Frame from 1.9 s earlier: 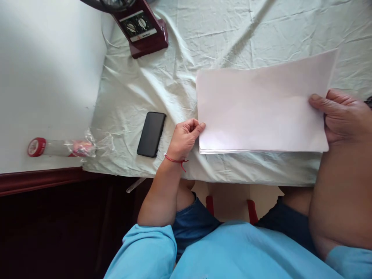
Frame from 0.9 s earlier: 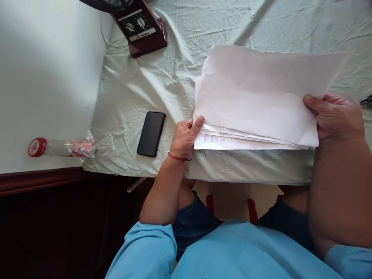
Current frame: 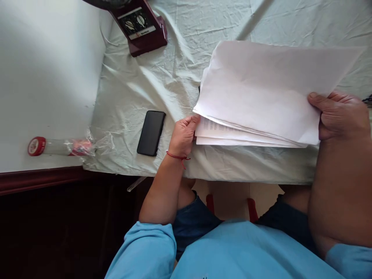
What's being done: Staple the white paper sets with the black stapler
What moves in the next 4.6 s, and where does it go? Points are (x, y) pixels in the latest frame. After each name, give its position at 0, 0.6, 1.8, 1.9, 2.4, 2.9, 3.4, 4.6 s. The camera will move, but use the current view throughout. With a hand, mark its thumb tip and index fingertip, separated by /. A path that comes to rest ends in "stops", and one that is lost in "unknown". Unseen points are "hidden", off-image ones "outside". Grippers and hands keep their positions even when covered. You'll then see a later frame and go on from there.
stack of white papers: (265, 95) (259, 114) (260, 127) (259, 127) (259, 126) (255, 97) (257, 97) (264, 87)
left hand: (202, 109)/(198, 126) (194, 110)/(192, 125) (187, 129)/(181, 117) (187, 129)/(181, 116) (187, 127)/(185, 120) (162, 93)/(197, 97) (214, 113)/(211, 109) (211, 112)/(209, 114)
right hand: (308, 95)/(308, 89) (298, 106)/(294, 102) (299, 118)/(294, 114) (297, 118)/(293, 114) (296, 119)/(292, 112) (305, 97)/(303, 90) (303, 95)/(299, 88) (307, 98)/(305, 87)

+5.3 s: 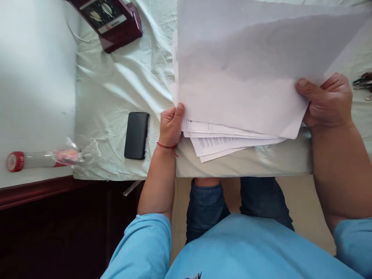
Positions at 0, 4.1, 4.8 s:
stack of white papers: (247, 71) (233, 68) (244, 89)
left hand: (180, 102)/(187, 115) (177, 116)/(185, 115) (189, 116)/(193, 107)
right hand: (301, 83)/(297, 72) (301, 93)/(303, 78) (289, 99)/(287, 90)

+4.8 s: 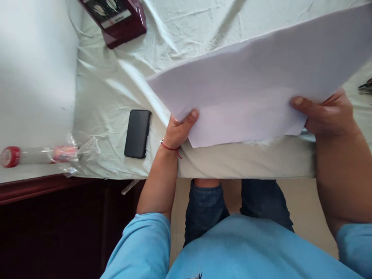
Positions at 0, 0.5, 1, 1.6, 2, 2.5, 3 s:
stack of white papers: (250, 89) (256, 123) (265, 128) (262, 126) stops
left hand: (193, 115)/(197, 106) (196, 106)/(201, 117) (206, 120)/(204, 115) (200, 116)/(196, 115) (196, 110)/(188, 103) (196, 108)/(198, 99) (194, 107)/(197, 101)
right hand: (296, 101)/(293, 92) (287, 109)/(285, 113) (293, 111)/(291, 115) (296, 97)/(290, 98) stops

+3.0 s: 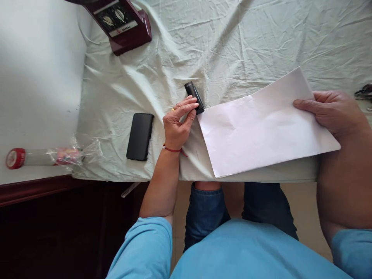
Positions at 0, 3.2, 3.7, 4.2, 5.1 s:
stack of white papers: (264, 129) (255, 114) (256, 113) (257, 114) (262, 110)
black stapler: (195, 98) (187, 91) stops
right hand: (296, 102)/(292, 102) (299, 95)/(294, 90) (299, 96)/(294, 90) (296, 97)/(292, 91) (302, 91)/(300, 85)

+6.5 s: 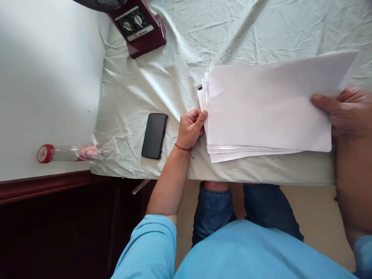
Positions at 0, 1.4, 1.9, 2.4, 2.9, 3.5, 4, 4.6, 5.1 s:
stack of white papers: (271, 109) (276, 91) (277, 84) (276, 88) (274, 89) (268, 94) (270, 81) (267, 80) (259, 83)
left hand: (211, 111)/(201, 124) (219, 125)/(213, 115) (222, 133)/(215, 115) (208, 124)/(211, 116) (208, 112)/(204, 123) (204, 117)/(199, 109) (206, 111)/(204, 123) (212, 129)/(209, 114) (216, 131)/(212, 117)
right hand: (313, 97)/(312, 90) (323, 90)/(325, 79) (328, 88)/(329, 79) (325, 89)/(326, 80) (325, 91)/(326, 81) (317, 108)/(313, 94) (318, 102)/(328, 83) (311, 109)/(322, 83) unknown

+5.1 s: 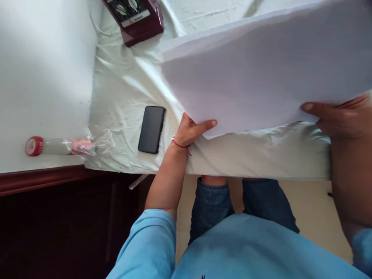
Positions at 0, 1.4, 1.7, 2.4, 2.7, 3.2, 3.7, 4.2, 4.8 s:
stack of white papers: (262, 74) (276, 100) (272, 103) (269, 119) (272, 124) (283, 135) (280, 130) (282, 129) (279, 124)
left hand: (216, 125)/(212, 110) (216, 120)/(208, 127) (205, 113)/(212, 109) (214, 104)/(203, 119) (214, 106)/(205, 99) (219, 121)/(220, 118) (212, 114)/(215, 117) (221, 114)/(214, 92) (210, 107)/(213, 100)

